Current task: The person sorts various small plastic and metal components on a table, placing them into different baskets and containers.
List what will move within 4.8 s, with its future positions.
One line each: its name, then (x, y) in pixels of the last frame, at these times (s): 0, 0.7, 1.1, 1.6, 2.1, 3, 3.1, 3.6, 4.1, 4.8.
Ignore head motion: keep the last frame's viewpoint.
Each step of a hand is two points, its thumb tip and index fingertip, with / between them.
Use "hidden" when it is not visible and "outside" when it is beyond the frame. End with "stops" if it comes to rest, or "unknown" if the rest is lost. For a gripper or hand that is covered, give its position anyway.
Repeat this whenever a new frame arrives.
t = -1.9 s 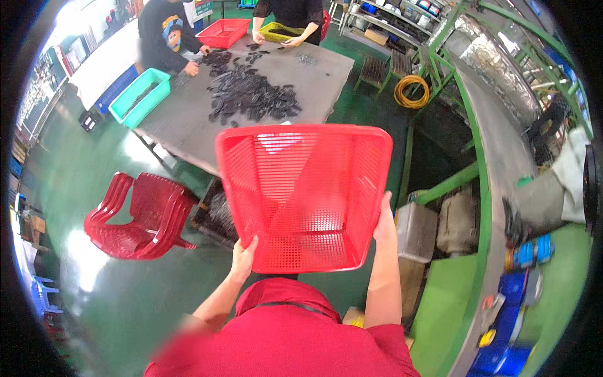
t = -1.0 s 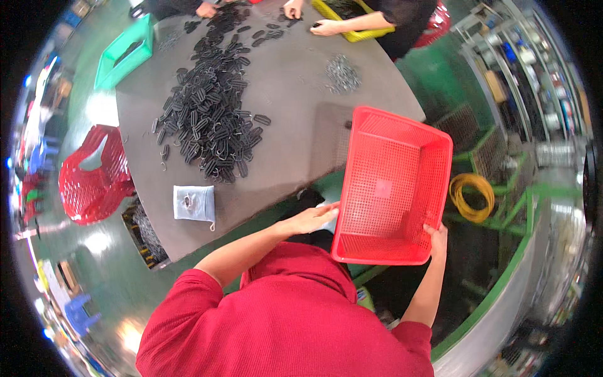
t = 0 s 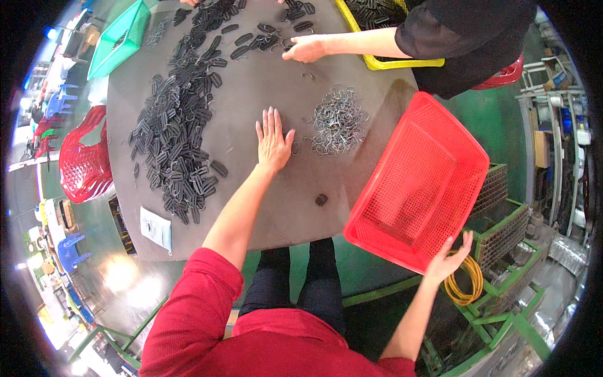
pile of metal hooks: (337, 121) (336, 134) (310, 137) (299, 158) (229, 187) (130, 224) hidden hidden hidden hidden
large heap of black plastic buckles: (177, 132) (177, 132) (177, 132) (177, 132) (177, 132) (177, 132) (177, 132) (177, 132) (176, 132) (180, 117)
left hand: (295, 131)/(278, 110) (344, 111)/(358, 104) (295, 112)/(303, 97) (295, 140)/(305, 131) (206, 177)/(212, 159) (122, 230)/(123, 226) (122, 230)/(120, 227) (204, 228)/(177, 209) (197, 172)/(166, 155) (187, 154)/(188, 140)
right hand: (448, 238)/(466, 233) (358, 115)/(367, 106) (336, 144)/(356, 136) (310, 145)/(314, 135) (216, 174)/(222, 154) (117, 230)/(120, 223) (112, 231)/(114, 221) (210, 214)/(210, 195) (200, 156)/(191, 134) (271, 175)/(281, 148)

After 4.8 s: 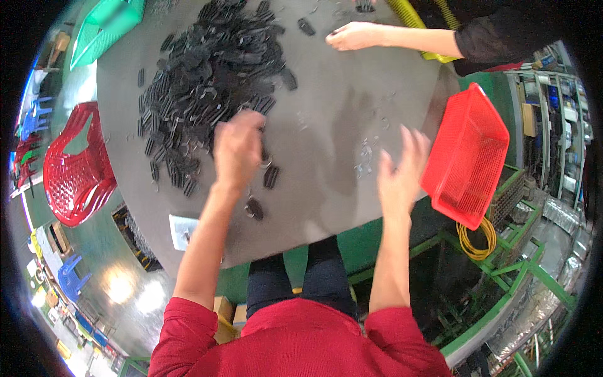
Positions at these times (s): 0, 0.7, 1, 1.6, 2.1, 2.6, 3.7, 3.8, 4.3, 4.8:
red plastic basket: (466, 157) (468, 160) (467, 162) (440, 144) stops
light blue pouch: (184, 232) (184, 232) (184, 232) (184, 232) (198, 230) (247, 237) (355, 191) stops
handful of black plastic buckles: hidden hidden hidden hidden hidden (268, 178) (268, 178) (272, 178) (270, 159) (251, 142)
left hand: (256, 134)/(260, 116) (358, 187)/(378, 178) (381, 199)/(400, 186) (338, 191)/(350, 171) (195, 230)/(178, 237) (234, 235)/(228, 214) (204, 238)/(210, 221) (200, 227)/(204, 209) (236, 163)/(241, 144) (221, 142)/(211, 130)
right hand: (387, 156)/(406, 130) (426, 187)/(446, 175) (423, 200)/(442, 184) (408, 217)/(425, 195) (234, 162)/(221, 142) (266, 239)/(273, 214) (308, 175)/(318, 159) (275, 177)/(289, 158) (274, 156)/(280, 139) (261, 144)/(260, 131)

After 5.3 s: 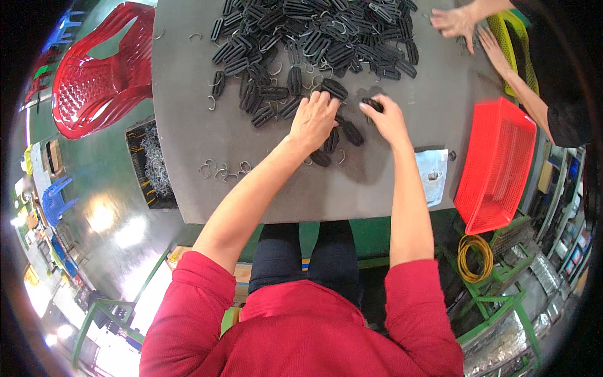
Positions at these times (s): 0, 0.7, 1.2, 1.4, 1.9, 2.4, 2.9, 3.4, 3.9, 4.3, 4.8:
handful of black plastic buckles: (372, 105) (379, 108) (368, 93) (361, 78) (357, 136) (494, 186) (499, 202) hidden hidden hidden hidden
handful of black plastic buckles: (335, 118) (283, 87) (293, 77) (297, 74) (292, 103) (464, 143) (512, 186) hidden hidden hidden hidden
handful of black plastic buckles: hidden hidden hidden hidden (309, 119) (309, 119) (309, 119) (290, 124) (267, 115) (215, 84) (215, 108)
handful of black plastic buckles: hidden hidden hidden hidden (331, 139) (331, 139) (337, 143) (342, 146) (319, 151) (299, 105) (280, 68)
left hand: (335, 122)/(335, 105) (289, 88)/(290, 86) (300, 63)/(288, 65) (309, 76)/(292, 73) (296, 110)/(291, 96) (466, 153)/(451, 135) (365, 138)/(368, 122) (293, 124)/(286, 117) (272, 120)/(261, 109) (233, 81)/(231, 75) (225, 98)/(230, 93)
right hand: (365, 106)/(372, 97) (356, 101)/(361, 103) (353, 87)/(360, 85) (354, 83)/(370, 81) (356, 141)/(369, 130) (479, 167)/(480, 171) (432, 158)/(439, 153) (337, 140)/(339, 133) (317, 154)/(328, 145) (295, 88)/(299, 91) (274, 74)/(278, 64)

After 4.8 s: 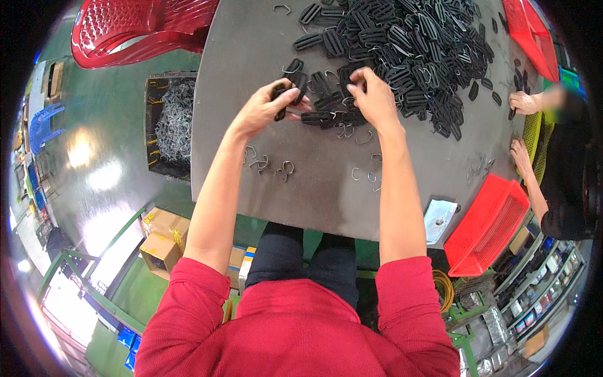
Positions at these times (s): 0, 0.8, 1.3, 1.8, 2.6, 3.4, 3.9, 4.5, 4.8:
handful of black plastic buckles: (283, 98) (284, 40) (288, 71) (497, 219) hidden hidden hidden hidden hidden
handful of black plastic buckles: (356, 83) (323, 84) (358, 81) (492, 240) hidden hidden hidden hidden hidden
handful of black plastic buckles: hidden hidden hidden hidden (350, 103) (348, 71) (375, 109) (401, 147) (447, 202)
handful of black plastic buckles: hidden hidden hidden hidden (315, 119) (314, 95) (308, 103) (326, 124) (320, 115)
left hand: (299, 93)/(302, 87) (306, 50)/(283, 40) (294, 74)/(274, 66) (493, 219)/(483, 214) (316, 123)/(313, 105) (317, 86)/(308, 87) (316, 102)/(306, 102) (322, 127)/(319, 114) (314, 126)/(305, 120)
right hand: (348, 86)/(354, 78) (319, 89)/(337, 79) (347, 85)/(362, 82) (493, 231)/(490, 229) (354, 104)/(356, 93) (352, 74)/(352, 61) (370, 110)/(370, 104) (392, 149)/(398, 152) (445, 202)/(445, 202)

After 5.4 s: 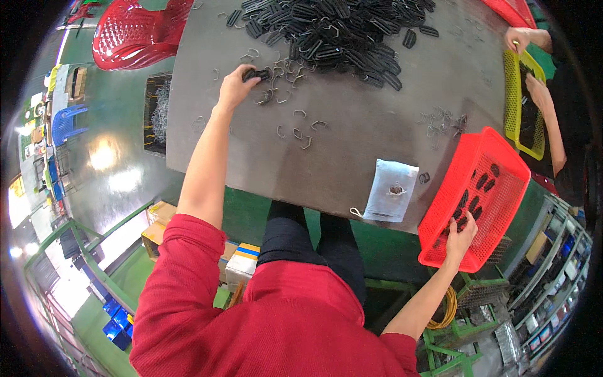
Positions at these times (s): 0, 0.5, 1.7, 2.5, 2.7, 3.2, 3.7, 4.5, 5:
handful of black plastic buckles: (255, 74) (483, 219) hidden hidden hidden hidden hidden hidden hidden
loose bunch of metal hooks: (441, 123) (441, 123) (439, 114) (400, 116) (389, 113) (352, 130) (295, 92) (265, 98) (266, 101)
few black plastic buckles: hidden hidden (422, 104) (492, 195) (475, 194) hidden hidden hidden hidden
left hand: (258, 78)/(252, 70) (476, 230)/(475, 213) (420, 114)/(419, 99) (483, 196)/(486, 186) (437, 157)/(447, 144) (252, 55)/(245, 41) (294, 81)/(300, 62) (262, 88)/(269, 72) (295, 112)/(301, 91)
right hand: (454, 220)/(468, 212) (473, 240)/(468, 228) (441, 114)/(454, 105) (420, 113)/(437, 111) (397, 105)/(411, 96) (391, 114)/(413, 119) (297, 86)/(312, 72) (269, 101)/(281, 83) unknown

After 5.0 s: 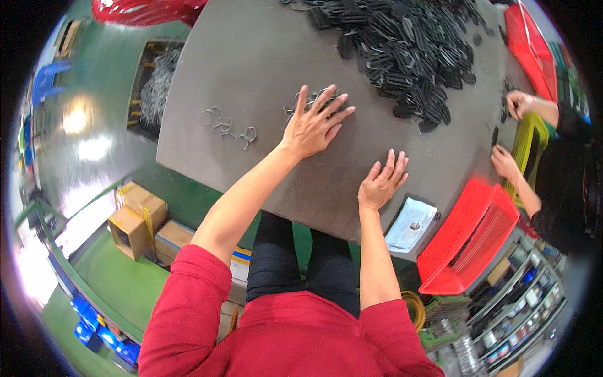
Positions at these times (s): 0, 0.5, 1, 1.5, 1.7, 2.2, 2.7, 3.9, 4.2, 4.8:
loose bunch of metal hooks: (306, 108) (197, 104) (182, 81) hidden hidden hidden hidden hidden hidden hidden
left hand: (336, 129)/(351, 110) (243, 112)/(247, 87) (208, 95)/(213, 71) (198, 21)/(198, 1) outside (275, 66)/(280, 39) (242, 93)/(243, 67) (300, 43)/(298, 26) (366, 64)/(351, 44) (385, 90)/(385, 86)

